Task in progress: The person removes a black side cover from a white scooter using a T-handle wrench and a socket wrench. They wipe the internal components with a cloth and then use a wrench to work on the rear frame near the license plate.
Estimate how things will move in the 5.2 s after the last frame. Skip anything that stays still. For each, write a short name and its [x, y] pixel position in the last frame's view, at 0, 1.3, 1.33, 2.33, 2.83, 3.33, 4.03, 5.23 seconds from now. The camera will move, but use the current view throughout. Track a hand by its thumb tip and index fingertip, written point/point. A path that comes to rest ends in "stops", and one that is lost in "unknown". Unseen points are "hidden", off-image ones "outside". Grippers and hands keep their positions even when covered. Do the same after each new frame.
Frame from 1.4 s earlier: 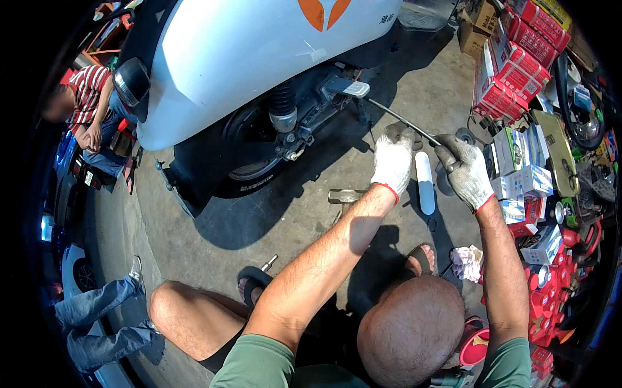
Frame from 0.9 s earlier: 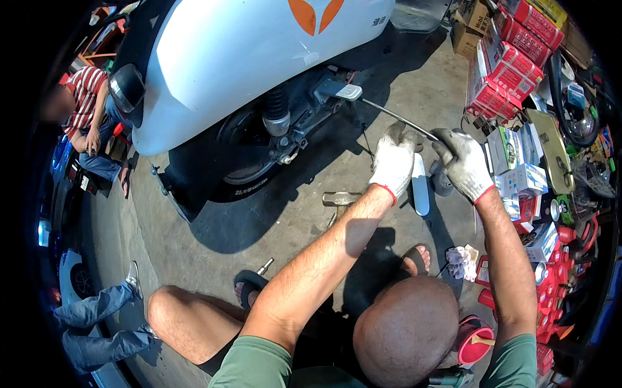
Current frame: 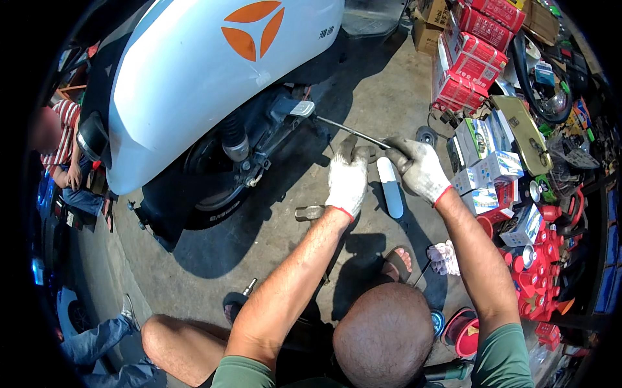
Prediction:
long steel T-handle socket wrench: [362, 136] [369, 131] [369, 131] [376, 130] [369, 134] [370, 132] [360, 130] [348, 145]
left hand: [362, 148]/[356, 137] [428, 133]/[421, 132] [429, 129]/[422, 130] [370, 123]/[379, 126] [361, 124]/[373, 129] [362, 122]/[375, 130] [363, 124]/[374, 133] [354, 138]/[361, 140]
right hand: [391, 152]/[389, 144] [402, 150]/[407, 136] [401, 151]/[407, 136] [417, 135]/[418, 147] [417, 165]/[398, 143] [405, 150]/[393, 134] [394, 145]/[393, 139] [388, 169]/[385, 156]

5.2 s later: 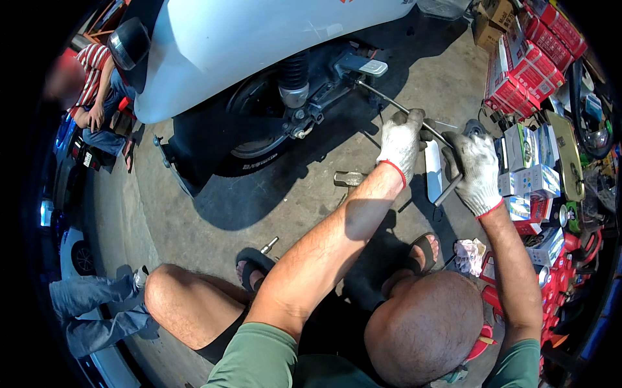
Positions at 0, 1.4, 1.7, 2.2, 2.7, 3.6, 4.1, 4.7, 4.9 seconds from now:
long steel T-handle socket wrench: [413, 117] [430, 107] [417, 109] [422, 107] [421, 109] [421, 106] [423, 107] [418, 107] [426, 111]
left hand: [420, 111]/[425, 115] [506, 118]/[504, 127] [499, 126]/[497, 136] [508, 121]/[501, 124] [515, 98]/[506, 108] [514, 89]/[507, 92] [515, 89]/[508, 94] [510, 89]/[504, 96] [508, 111]/[501, 109]
right hand: [450, 151]/[449, 138] [460, 142]/[468, 126] [457, 140]/[461, 126] [457, 138]/[462, 132] [456, 147]/[465, 132] [462, 139]/[467, 129] [461, 141]/[465, 131] [460, 140]/[462, 129] [464, 150]/[462, 137]

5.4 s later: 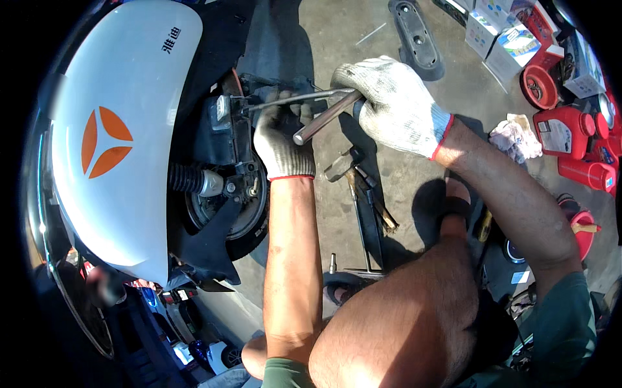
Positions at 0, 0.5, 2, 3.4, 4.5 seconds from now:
long steel T-handle socket wrench: [306, 96] [298, 86] [287, 62] [293, 58] [394, 124]
left hand: [272, 107]/[279, 95] [252, 93]/[262, 89] outside outside [367, 218]/[368, 217]
right hand: [366, 99]/[341, 80] [352, 82]/[330, 68] [341, 51]/[331, 26] [331, 36]/[321, 32] [430, 123]/[434, 134]

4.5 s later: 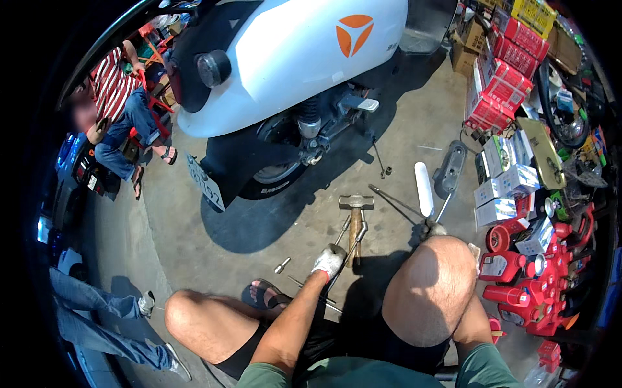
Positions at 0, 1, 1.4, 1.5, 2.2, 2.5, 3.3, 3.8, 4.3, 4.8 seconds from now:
long steel T-handle socket wrench: [404, 206] [377, 202] stops
black oblong plastic side cover: [450, 169] [447, 154] [451, 160] [452, 160] [390, 206] [350, 206] [299, 224] [297, 226] [296, 227] [306, 228]
left hand: [343, 249]/[338, 251] [326, 264]/[329, 265] [326, 261]/[327, 261] [338, 250]/[340, 249] [371, 251]/[364, 239] [338, 243]/[331, 234] [297, 255]/[293, 248] [297, 250]/[294, 245] [295, 247]/[292, 246] [288, 250]/[289, 246]
right hand: [427, 219]/[425, 225] [437, 177]/[458, 180] [439, 175]/[459, 178] [444, 182]/[462, 184] [369, 236]/[371, 229] [397, 233]/[394, 230] [355, 234]/[350, 223] [372, 230]/[372, 225] [392, 224]/[393, 222] [438, 239]/[437, 239]

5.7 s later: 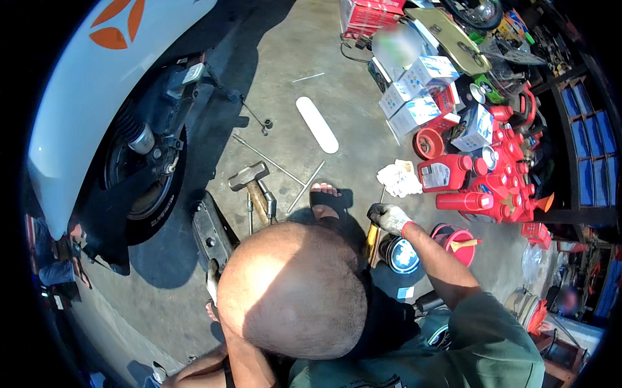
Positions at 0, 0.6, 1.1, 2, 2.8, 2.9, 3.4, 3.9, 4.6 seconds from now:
right hand: [374, 215]/[373, 215] [402, 175]/[404, 163] [382, 188]/[383, 176] [378, 187]/[379, 177] [379, 189]/[379, 180] [378, 188]/[378, 179] [376, 188]/[377, 181] [374, 186]/[374, 179] [363, 174]/[364, 168]

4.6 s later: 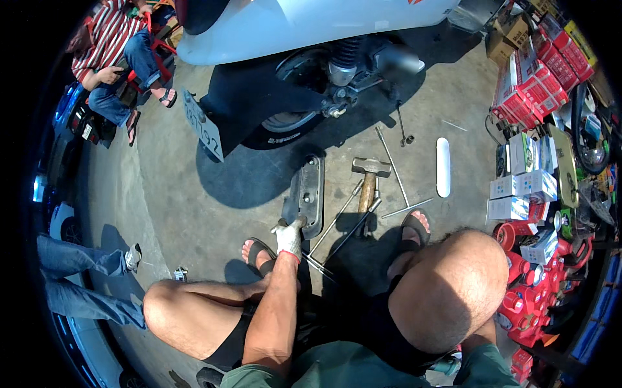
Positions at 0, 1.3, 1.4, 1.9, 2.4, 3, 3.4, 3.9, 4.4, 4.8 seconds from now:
long steel T-handle socket wrench: [395, 169] [406, 166] [412, 167] [420, 187] [433, 187] [439, 179] [437, 180] [441, 181] [448, 150] [445, 135]
black oblong plastic side cover: [306, 196] [318, 183] [321, 182] [320, 182] [330, 178] [358, 158] [357, 161] [359, 165] [370, 116] [363, 106]
left hand: [304, 218]/[298, 213] [314, 218]/[301, 213] [318, 217]/[304, 212] [316, 218]/[301, 212] [321, 216]/[302, 208] [338, 202]/[316, 182] [336, 204]/[315, 185] [335, 206]/[314, 184] [343, 155]/[328, 134] [342, 136]/[324, 113]
right hand: [450, 228]/[452, 225] [426, 194]/[422, 191] [437, 192]/[434, 190] [448, 206]/[446, 211] [465, 213]/[463, 215] [481, 207]/[479, 205] [476, 205]/[474, 205] [479, 206]/[477, 203] [482, 183]/[475, 182] [475, 170]/[470, 167]

